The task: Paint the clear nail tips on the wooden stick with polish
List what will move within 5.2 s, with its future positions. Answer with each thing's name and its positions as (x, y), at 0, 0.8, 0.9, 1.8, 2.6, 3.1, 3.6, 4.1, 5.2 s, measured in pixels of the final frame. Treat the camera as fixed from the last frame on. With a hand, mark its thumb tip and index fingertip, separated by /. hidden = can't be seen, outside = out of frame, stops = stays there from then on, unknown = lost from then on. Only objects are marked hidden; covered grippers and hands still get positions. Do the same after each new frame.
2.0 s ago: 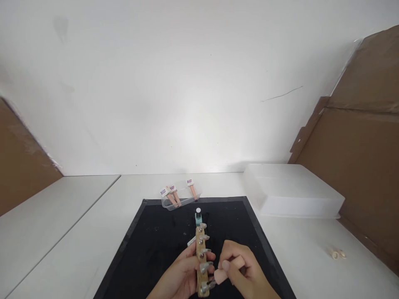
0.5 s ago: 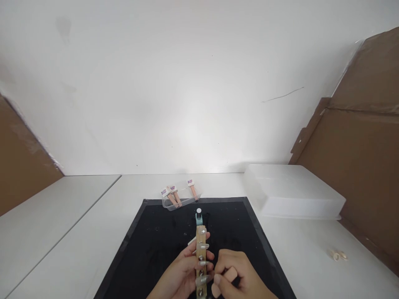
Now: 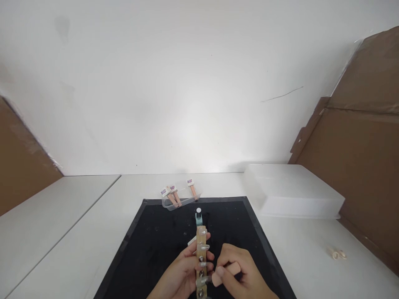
peach-handled nail polish brush: (225, 274) (222, 282) (225, 277) (226, 273) (224, 273) (223, 275) stops
right hand: (218, 265)/(220, 282) (215, 279)/(214, 287) (217, 271)/(217, 285) (219, 266)/(219, 278) (216, 268)/(217, 280) (214, 272)/(214, 283) (212, 276)/(211, 283) (213, 277)/(210, 281) (216, 271)/(216, 285)

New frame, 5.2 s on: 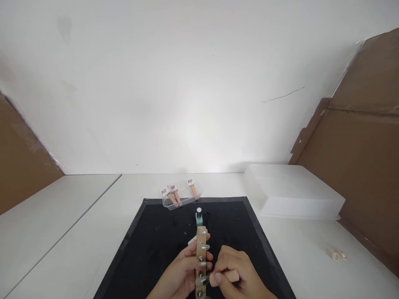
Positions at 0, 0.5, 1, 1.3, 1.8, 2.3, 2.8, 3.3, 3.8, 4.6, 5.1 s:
peach-handled nail polish brush: (223, 277) (224, 277) (228, 271) (221, 279) (229, 273) (222, 275) (222, 277) (226, 271) (221, 279) (225, 278) (224, 275)
right hand: (216, 271)/(216, 285) (216, 273)/(216, 282) (222, 261)/(226, 280) (214, 278)/(212, 282) (221, 263)/(224, 280) (214, 267)/(217, 281) (214, 273)/(214, 280) (219, 261)/(222, 278) (214, 278)/(211, 283) (218, 274)/(217, 284) (218, 267)/(220, 282)

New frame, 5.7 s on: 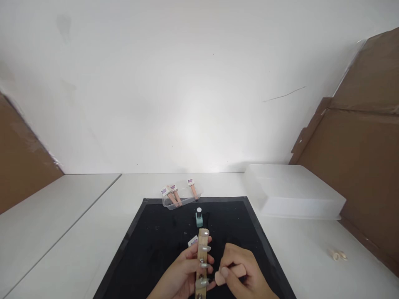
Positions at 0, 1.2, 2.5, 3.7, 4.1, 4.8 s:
wooden stick with clear nail tips: (202, 267) (202, 266) (200, 261) stops
peach-handled nail polish brush: (229, 274) (224, 262) (232, 249) (229, 250) (231, 249) (233, 247)
left hand: (207, 268)/(210, 239) (214, 266)/(213, 240) (205, 259)/(205, 236) (206, 256)/(203, 232) (206, 258)/(204, 233) (206, 258)/(206, 236)
right hand: (223, 265)/(226, 282) (219, 256)/(216, 265) (230, 239)/(224, 248) (225, 241)/(222, 252) (228, 239)/(224, 249) (232, 237)/(226, 247)

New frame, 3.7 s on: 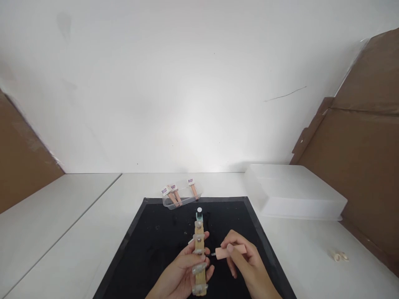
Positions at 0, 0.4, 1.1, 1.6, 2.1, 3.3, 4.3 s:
left hand: (206, 257)/(203, 232) (207, 258)/(204, 233) (207, 259)/(207, 236) (205, 262)/(208, 236) (209, 259)/(208, 236) (209, 265)/(209, 238) (207, 265)/(209, 238)

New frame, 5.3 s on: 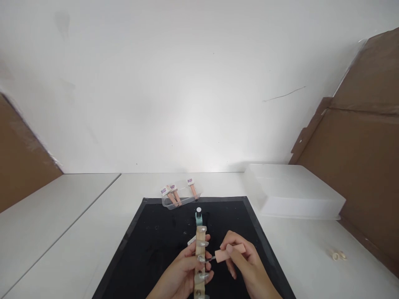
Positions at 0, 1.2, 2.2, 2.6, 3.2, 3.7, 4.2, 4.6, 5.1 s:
peach-handled nail polish brush: (229, 252) (236, 269) (234, 269) (239, 266) (238, 264) (237, 264) (236, 266) (236, 265) (235, 262)
left hand: (206, 266)/(210, 238) (210, 263)/(214, 253) (210, 261)/(213, 248) (209, 262)/(213, 255) (203, 247)/(214, 244) (201, 242)/(213, 241) (204, 245)/(213, 241) stops
right hand: (226, 242)/(223, 254) (230, 262)/(225, 269) (230, 262)/(226, 268) (233, 256)/(233, 272) (234, 255)/(229, 267) (233, 255)/(229, 267) (231, 259)/(227, 267) (232, 256)/(227, 266) (230, 254)/(228, 267)

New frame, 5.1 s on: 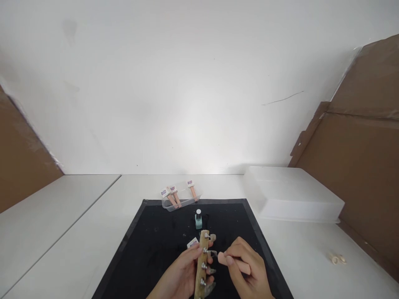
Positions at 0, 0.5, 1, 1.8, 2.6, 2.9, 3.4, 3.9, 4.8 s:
peach-handled nail polish brush: (233, 263) (233, 263) (235, 267) (226, 269) (235, 265) (231, 255) (229, 255) (235, 258) (230, 265)
left hand: (203, 245)/(212, 243) (201, 245)/(213, 244) (201, 244)/(213, 245) (204, 247)/(215, 249) stops
right hand: (229, 255)/(227, 268) (229, 254)/(226, 266) (229, 259)/(225, 268) (222, 264)/(216, 266) (230, 256)/(228, 271) (228, 246)/(226, 261) (224, 241)/(225, 257) (231, 241)/(235, 265) (226, 257)/(222, 270)

